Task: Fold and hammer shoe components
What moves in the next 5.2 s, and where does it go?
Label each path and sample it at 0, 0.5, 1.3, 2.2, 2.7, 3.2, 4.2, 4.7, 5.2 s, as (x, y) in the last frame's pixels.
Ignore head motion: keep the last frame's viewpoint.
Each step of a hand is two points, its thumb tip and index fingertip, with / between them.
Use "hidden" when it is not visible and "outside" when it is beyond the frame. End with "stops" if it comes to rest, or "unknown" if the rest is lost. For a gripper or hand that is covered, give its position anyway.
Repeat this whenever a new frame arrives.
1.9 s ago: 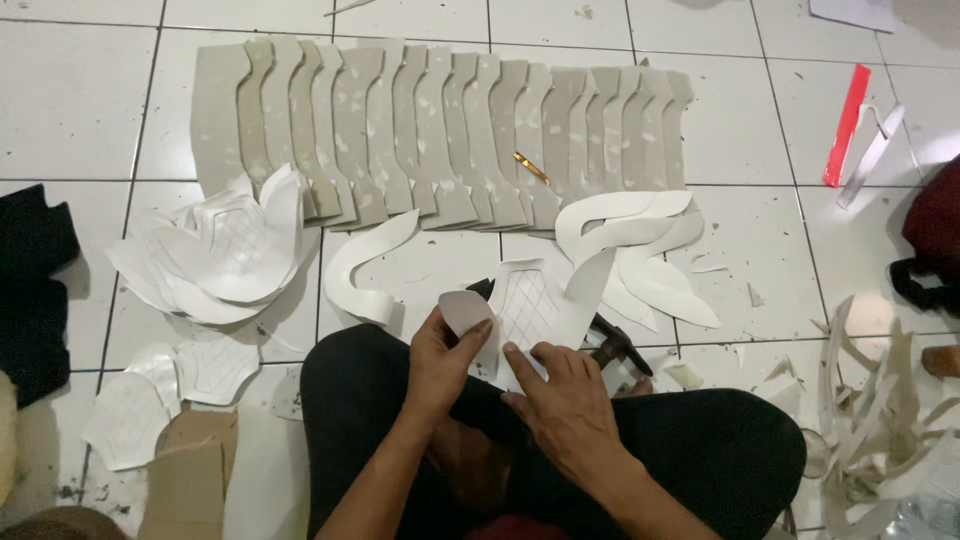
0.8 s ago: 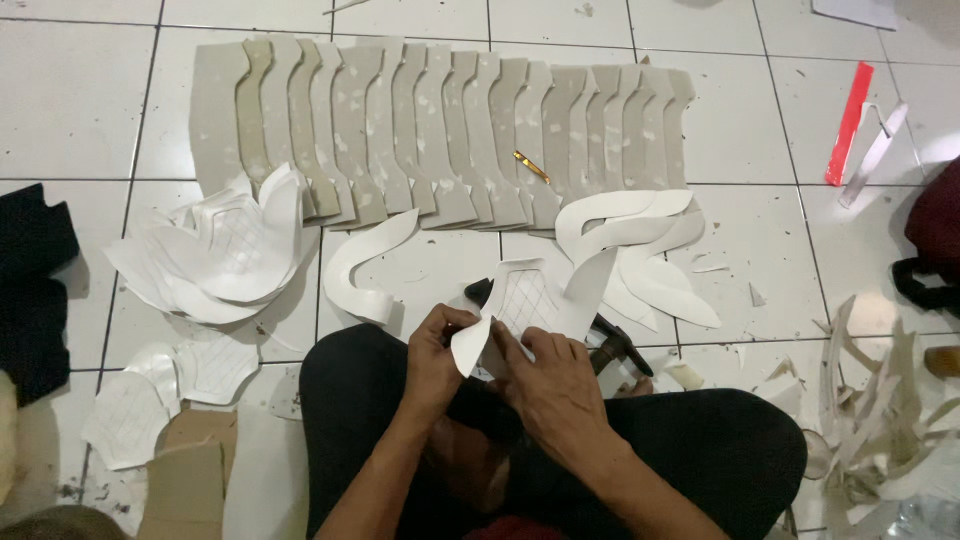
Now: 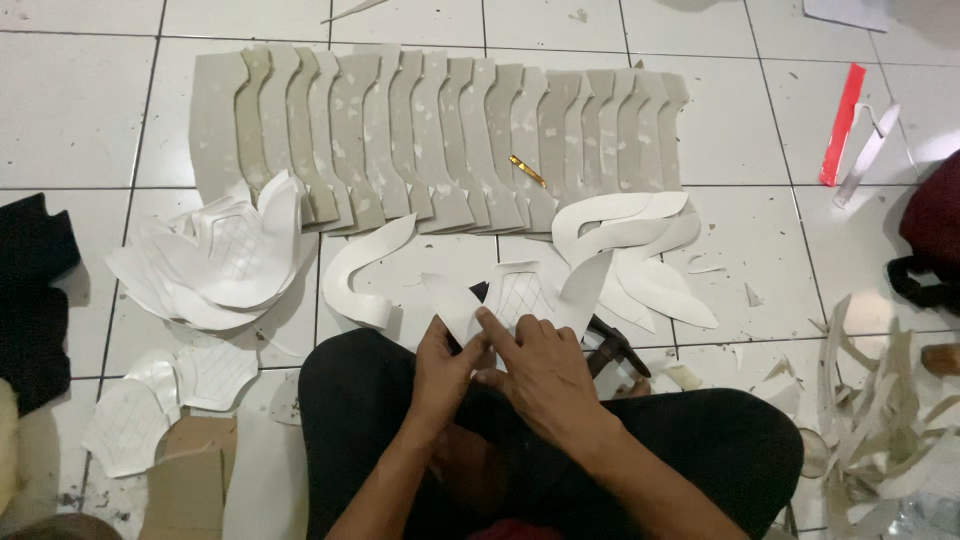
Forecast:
white shoe upper with quilted panel and winged trim: (519, 307) (510, 327) (499, 329) (500, 322) (510, 313) (533, 320) (531, 347) (523, 339) (519, 362)
cobbler's hammer: (609, 349) (597, 359) (660, 311) (582, 327) (552, 376) (554, 375) (628, 308) (617, 347) (602, 359)
left hand: (489, 332)/(475, 321) (476, 326)/(462, 324) (469, 341)/(456, 314) (477, 332)/(467, 320) (473, 318)/(463, 350) (487, 341)/(484, 319) (491, 347)/(488, 349) (462, 326)/(454, 328) (460, 353)/(461, 333)
right hand: (478, 372)/(483, 312) (620, 360)/(631, 357) (641, 330)/(668, 316) (576, 361)/(576, 341) (555, 402)/(562, 353) (547, 394)/(554, 355) (601, 329)/(618, 313) (620, 333)/(610, 352) (614, 340)/(623, 334)

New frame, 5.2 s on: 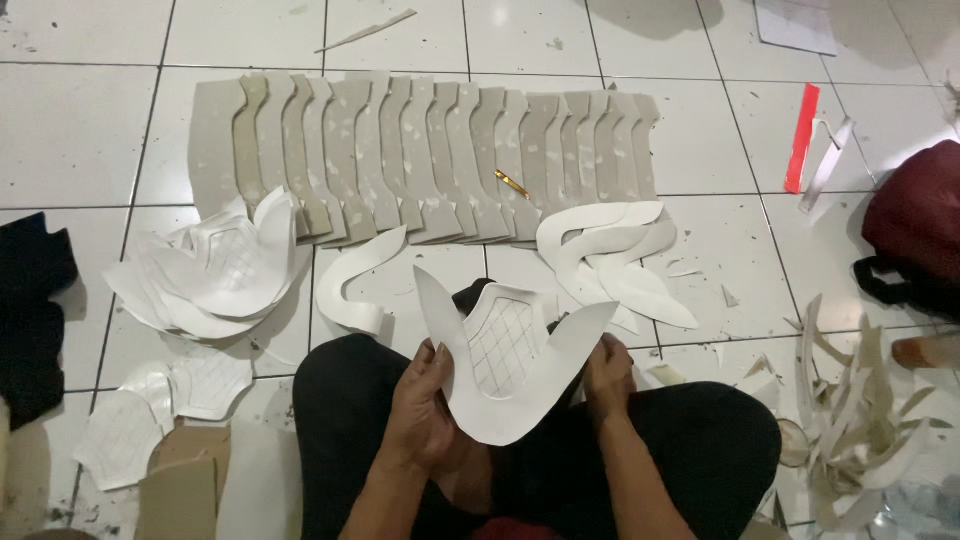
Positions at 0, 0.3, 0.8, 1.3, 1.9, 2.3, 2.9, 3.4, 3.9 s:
white shoe upper with quilted panel and winged trim: (504, 360) (515, 389) (527, 415) (519, 424) (256, 276) (218, 265) stops
left hand: (447, 351)/(448, 333) (465, 387)/(459, 356) (487, 414)/(487, 403) (473, 416)/(473, 405) (177, 298)/(114, 304) (329, 329)/(323, 313) (303, 289)/(314, 289) (302, 281)/(309, 278) (357, 213)/(365, 214)
right hand: (595, 340)/(605, 336) (599, 390)/(563, 385) (578, 399)/(569, 382) (560, 405)/(555, 393) (562, 371)/(541, 379) (489, 428)/(479, 431) (317, 423)/(320, 382) (306, 437)/(318, 372) (386, 426)/(378, 415)

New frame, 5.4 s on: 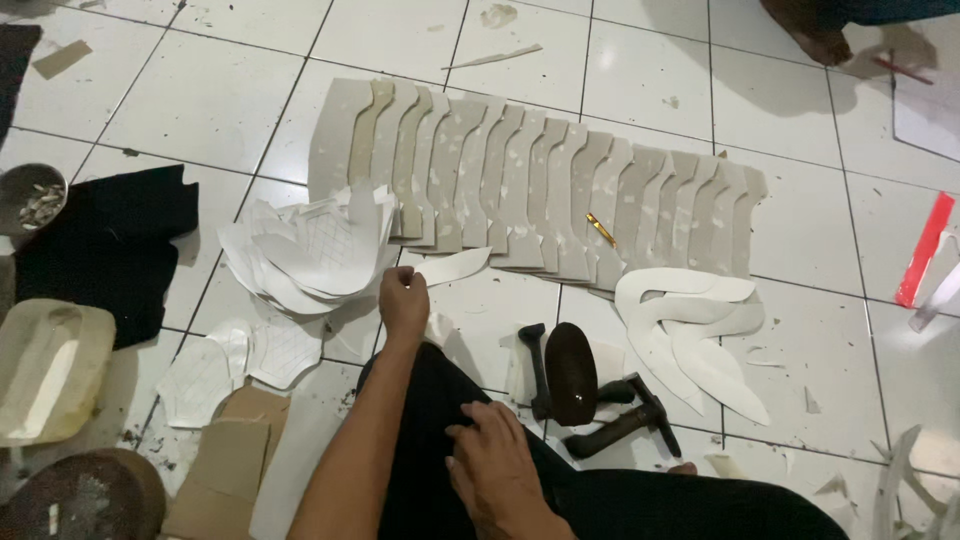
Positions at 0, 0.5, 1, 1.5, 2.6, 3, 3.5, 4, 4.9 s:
white U-shaped leather strip: (432, 274) (421, 272) (475, 245) (637, 395) (638, 406) (628, 406) (584, 433) (573, 426) (655, 523)
white quilted shoe panel: (194, 382) (194, 382) (194, 382) (194, 382) (194, 382) (194, 382) (194, 382) (200, 367) (270, 293)
left hand: (414, 275)/(412, 270) (407, 311)/(387, 288) (430, 278)/(427, 279) (558, 396)/(571, 369) (554, 401)/(561, 366) (546, 396)/(551, 364) (408, 335)/(407, 321) (239, 375)/(202, 388) (273, 340)/(258, 321)
right hand: (451, 461)/(449, 434) (455, 457)/(451, 435) (449, 451)/(446, 428) (615, 385)/(603, 372) (629, 406)/(624, 376) (623, 407)/(627, 376) (612, 416)/(620, 385) (607, 414)/(611, 387) (683, 491)/(674, 472)

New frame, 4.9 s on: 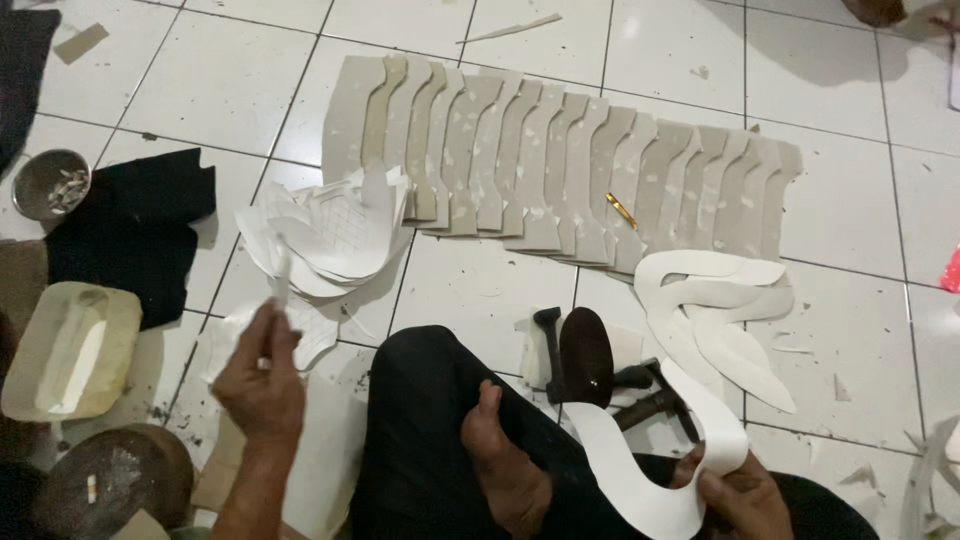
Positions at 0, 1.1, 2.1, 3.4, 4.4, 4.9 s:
white U-shaped leather strip: (667, 513) (723, 524) (710, 498) (718, 517) (718, 523) (710, 511)
white quilted shoe panel: (281, 278) (606, 362) (606, 362) (600, 342) stops
left hand: (283, 324)/(268, 305) (489, 267)/(459, 238) (509, 350)/(493, 358) (580, 347)/(562, 313) (565, 335)/(544, 305) (665, 509)/(709, 469)
right hand: (699, 478)/(691, 459) (767, 492)/(761, 467) (748, 473)/(741, 447) (760, 488)/(756, 461) (758, 497)/(758, 474) (730, 520)/(746, 504)

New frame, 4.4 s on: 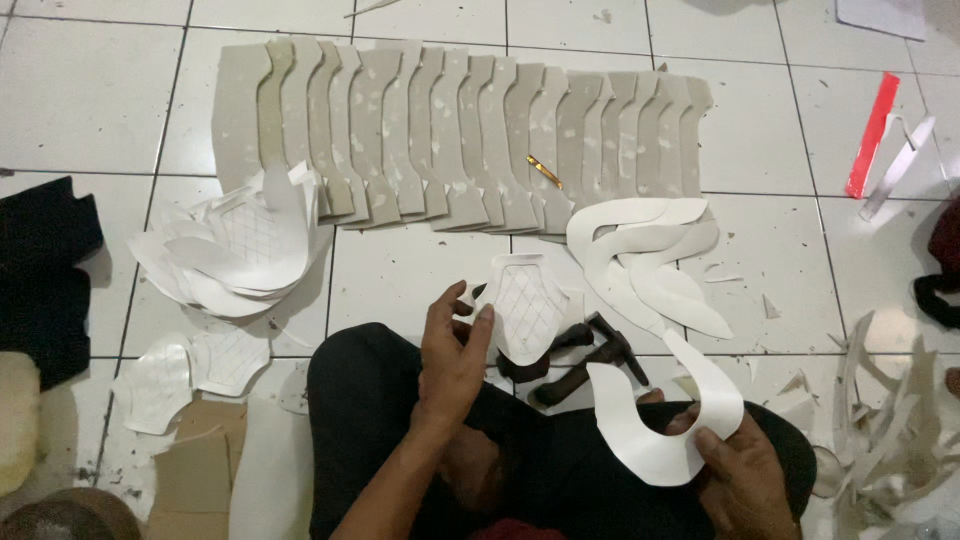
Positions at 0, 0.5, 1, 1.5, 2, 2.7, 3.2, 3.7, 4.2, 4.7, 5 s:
white U-shaped leather strip: (663, 461) (635, 461) (536, 399) (529, 373) (530, 373) (528, 372) (527, 371) (539, 364) stops
left hand: (487, 311)/(465, 284) (578, 475)/(625, 422) (508, 398)/(506, 376) (505, 367)/(497, 344) (504, 367)/(498, 342) (504, 365)/(501, 346) (505, 364)/(483, 368) (532, 381)/(539, 362) (530, 385)/(539, 363) (526, 385)/(538, 361) (526, 386)/(532, 366)
right hand: (695, 429)/(693, 407) (660, 462)/(674, 443) (564, 388)/(556, 380) (553, 359)/(552, 343) (554, 358)/(551, 339) (553, 355)/(555, 346) (551, 355)/(556, 346) (551, 356)/(561, 344) (567, 343)/(569, 330) (560, 331)/(566, 322) (552, 336)/(556, 320)

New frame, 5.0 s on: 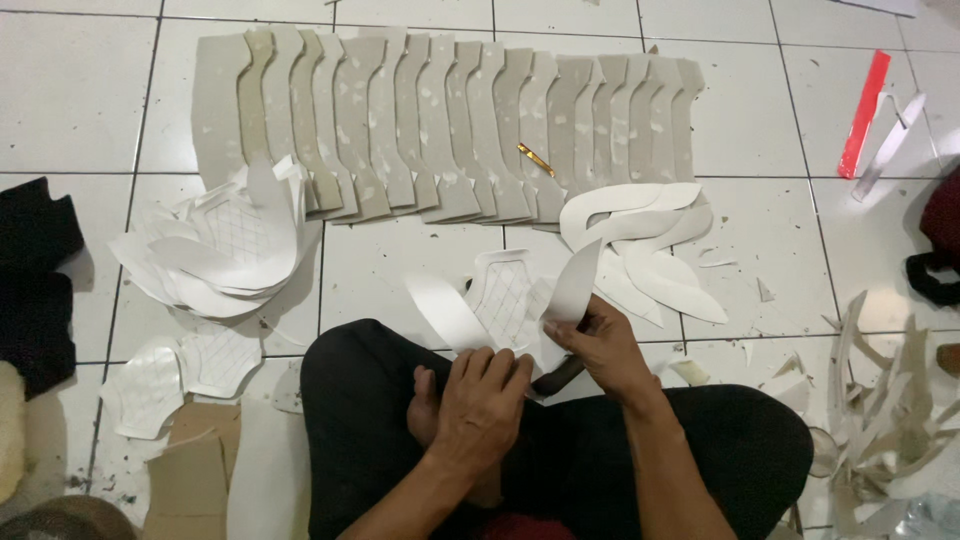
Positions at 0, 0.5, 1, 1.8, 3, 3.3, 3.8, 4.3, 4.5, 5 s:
white U-shaped leather strip: (540, 354) (536, 356) (541, 353) (543, 354) (524, 364) (524, 355) (523, 354) (510, 354) stops
white quilted shoe panel: (507, 300) (507, 302) (505, 300) (506, 299) (515, 298) (522, 288) stops
left hand: (522, 377)/(527, 356) (520, 377)/(525, 348) (528, 372)/(536, 331) (518, 367)/(536, 332) (481, 356)/(455, 320) (483, 330)/(437, 297) (482, 323)/(468, 308) (490, 343)/(490, 329) (491, 333)/(490, 312) (489, 322)/(485, 316)
right hand: (547, 326)/(551, 310) (550, 351)/(559, 346) (543, 326)/(541, 308) (549, 309)/(559, 306) (550, 293)/(556, 305) (558, 285)/(560, 285) (554, 351)/(548, 328) (520, 372)/(517, 343) stops

